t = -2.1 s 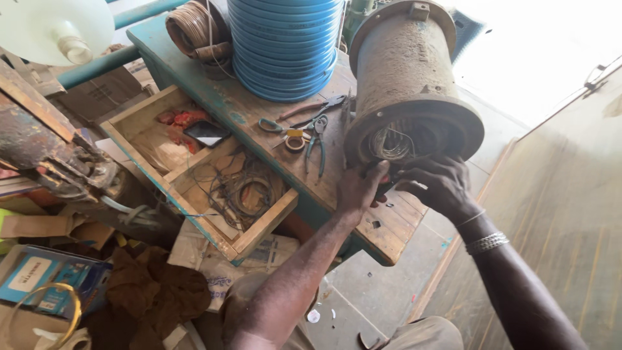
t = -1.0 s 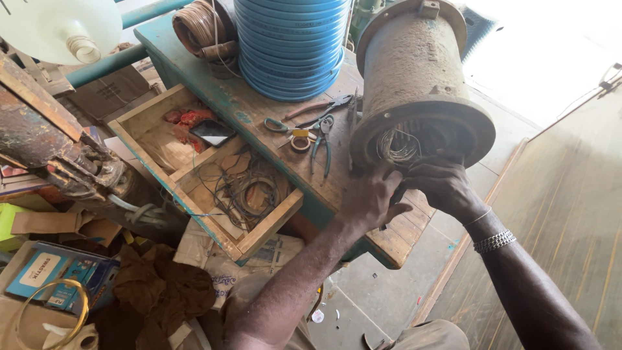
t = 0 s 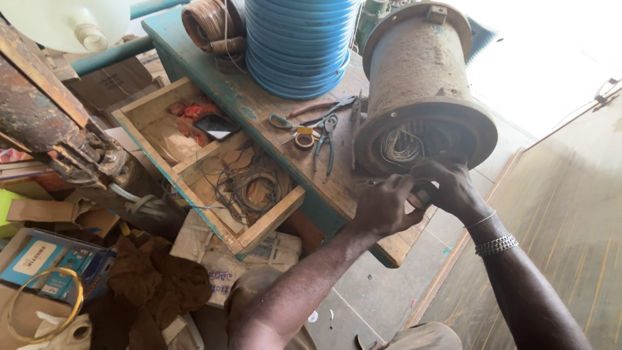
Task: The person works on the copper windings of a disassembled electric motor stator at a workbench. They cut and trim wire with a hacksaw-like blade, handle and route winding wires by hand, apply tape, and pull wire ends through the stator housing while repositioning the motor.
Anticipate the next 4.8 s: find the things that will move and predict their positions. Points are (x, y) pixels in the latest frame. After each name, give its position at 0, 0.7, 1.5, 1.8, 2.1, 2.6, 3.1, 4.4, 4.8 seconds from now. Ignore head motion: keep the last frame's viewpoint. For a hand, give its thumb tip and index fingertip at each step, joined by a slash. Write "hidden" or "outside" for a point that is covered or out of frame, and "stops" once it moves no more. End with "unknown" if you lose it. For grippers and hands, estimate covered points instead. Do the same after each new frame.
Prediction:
black electrical tape roll with red core: (419, 197) (388, 185) (377, 185) (384, 189) (390, 194) (401, 201) (377, 182) (393, 204) (365, 182)
brown cable with black taped end: (408, 183) (395, 184) (397, 182) (388, 190) (391, 186) (393, 182) (385, 188) (384, 189) (379, 191)
left hand: (425, 209)/(414, 183) (390, 180)/(389, 174) (402, 187)/(391, 175) (384, 169)/(381, 180) (393, 178)/(387, 174) (404, 208)/(397, 186) (390, 172)/(378, 166) (399, 229)/(386, 182) (382, 177)/(375, 186)
right hand: (415, 182)/(416, 172) (412, 180)/(400, 182) (411, 182)/(404, 182) (398, 189)/(396, 183) (406, 183)/(396, 183) (409, 183)/(402, 180) (397, 192)/(391, 185) (398, 187)/(394, 187) (388, 201)/(392, 191)

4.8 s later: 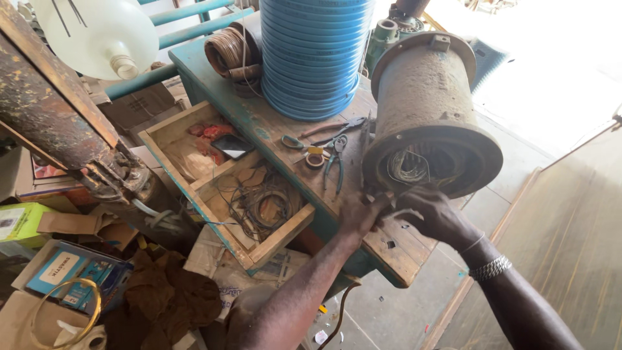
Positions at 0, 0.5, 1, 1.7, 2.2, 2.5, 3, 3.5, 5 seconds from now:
black electrical tape roll with red core: (374, 200) (399, 227) (374, 204) (392, 221) (393, 223) (394, 224) (363, 197) (384, 220) (336, 189)
brown cable with black taped end: (388, 210) (392, 209) (389, 210) (386, 207) (382, 211) (382, 205) (377, 208) (378, 206) (366, 214)
left hand: (391, 196)/(384, 205) (398, 216)/(384, 201) (397, 203)/(382, 194) (405, 233)/(393, 199) (384, 197)/(376, 184) (390, 209)/(386, 189) (380, 199)/(369, 201) (393, 248)/(379, 196) (356, 189)/(341, 185)
right hand: (397, 219)/(401, 210) (403, 211)/(402, 207) (399, 211)/(400, 206) (397, 207)/(397, 199) (389, 215)/(386, 200) (398, 204)/(394, 198) (390, 212)/(394, 204) (388, 207)/(386, 198) (373, 215)/(380, 206)

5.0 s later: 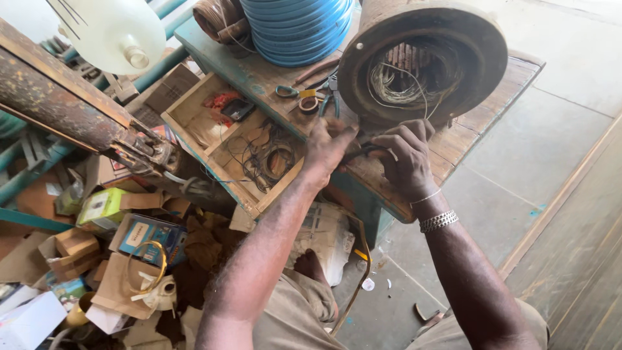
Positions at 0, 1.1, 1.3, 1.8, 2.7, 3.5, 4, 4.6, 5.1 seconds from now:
black electrical tape roll with red core: (335, 131) (339, 144) (350, 148) (384, 160) (380, 166) (376, 169) (364, 168) (372, 174) (343, 149)
brown cable with black taped end: (361, 150) (358, 156) (366, 153) (372, 152) (375, 155) (371, 151) (371, 156) (367, 157) (362, 162)
left hand: (355, 127)/(342, 127) (355, 134)/(357, 147) (369, 130)/(355, 122) (381, 165)/(385, 149) (390, 177)/(378, 142) (383, 161)/(369, 143) (388, 178)/(365, 149) (380, 191)/(368, 146) (362, 144)/(354, 139)
right hand: (369, 150)/(374, 138) (372, 157)/(375, 145) (371, 154)/(373, 146) (390, 143)/(387, 140) (385, 152)/(383, 141) (375, 150)/(377, 147) (371, 155)/(379, 145) (374, 154)/(383, 149) (366, 162)/(368, 150)

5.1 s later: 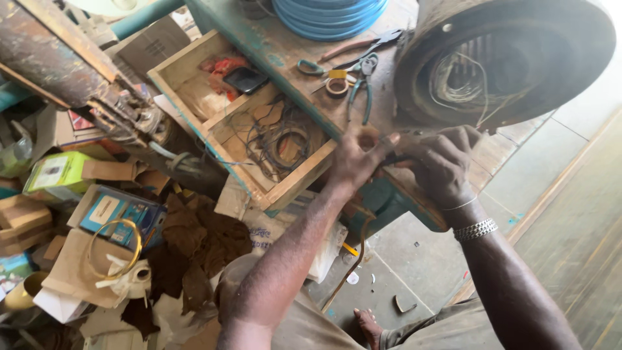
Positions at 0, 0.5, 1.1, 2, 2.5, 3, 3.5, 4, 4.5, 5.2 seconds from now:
black electrical tape roll with red core: (367, 142) (401, 174) (395, 177) (403, 182) (362, 135) (405, 179) (393, 160) (404, 180) (372, 145) (406, 183)
brown cable with black taped end: (393, 159) (407, 158) (405, 157) (404, 159) (398, 158) (414, 160) (408, 157) (413, 160) (400, 157) (415, 158)
left hand: (392, 140)/(379, 132) (414, 188)/(402, 149) (391, 152)/(385, 115) (407, 205)/(397, 141) (389, 136)/(368, 130) (416, 224)/(402, 155) (388, 138)/(365, 121) (416, 193)/(404, 157) (392, 138)/(382, 124) (413, 206)/(403, 161)
right hand: (396, 160)/(402, 147) (407, 150)/(408, 142) (401, 158)/(412, 147) (410, 160)/(420, 150) (401, 157)/(416, 148) (415, 158)/(425, 150) (408, 153)/(427, 150) (414, 153)/(429, 150) (407, 157)/(420, 150) (412, 154)/(430, 149)

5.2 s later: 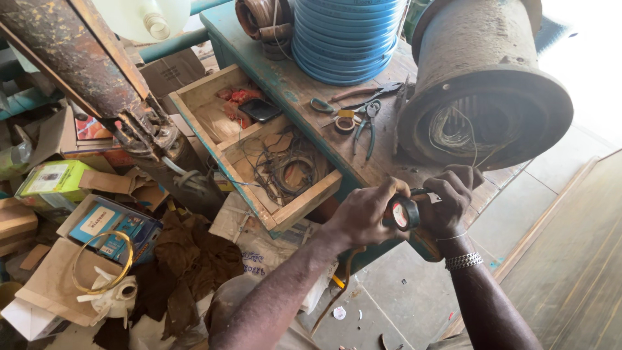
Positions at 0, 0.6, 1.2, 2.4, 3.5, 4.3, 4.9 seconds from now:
black electrical tape roll with red core: (403, 214) (394, 204) (378, 180) (391, 216) (389, 213) (396, 210) (401, 207)
brown cable with black taped end: (412, 192) (402, 193) (405, 188) (376, 188) (381, 189) (388, 198) (379, 191)
left hand: (409, 236)/(402, 193) (395, 184)/(383, 164) (397, 188)/(386, 173) (387, 195)/(391, 191) (389, 197)/(394, 189) (390, 201)/(388, 189) (380, 199)/(382, 194)
right hand: (409, 188)/(426, 185) (407, 190)/(426, 189) (410, 187)/(425, 186) (390, 216)/(389, 206) (393, 224)/(395, 210) (395, 182)/(397, 177) (384, 213)/(401, 184)

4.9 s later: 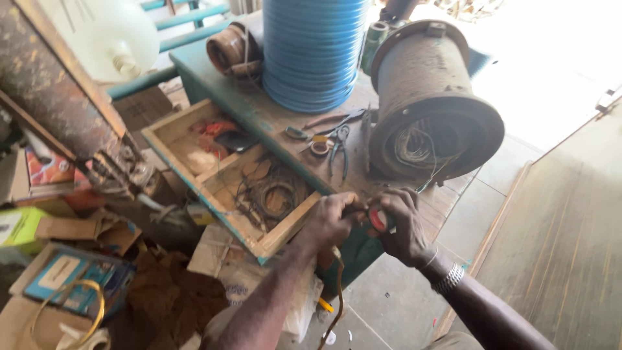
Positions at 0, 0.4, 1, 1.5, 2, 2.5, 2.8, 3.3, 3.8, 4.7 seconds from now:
black electrical tape roll with red core: (380, 219) (380, 219) (379, 219) (381, 220) (384, 220) (383, 224) (383, 226) (371, 182) (379, 219) hidden
brown cable with black taped end: (358, 207) (367, 210) (359, 208) (374, 208) (359, 206) (376, 210) (364, 210) (368, 205) (367, 201) (377, 201)
left hand: (360, 214)/(361, 209) (369, 215)/(363, 204) (365, 215)/(363, 209) (372, 214)/(369, 209) (366, 213)/(371, 206) (371, 213)/(369, 212) (370, 218)/(378, 208) (374, 208)/(364, 206) (371, 208)/(369, 200) (380, 200)/(373, 196)
right hand: (365, 226)/(378, 198) (370, 199)/(373, 202) (368, 230)/(376, 207) (374, 195)/(370, 189) (372, 236)/(383, 217) (381, 190)/(372, 181) (382, 241)/(379, 221) (370, 194)/(371, 173) (379, 230)/(388, 209) (382, 185)/(380, 179)

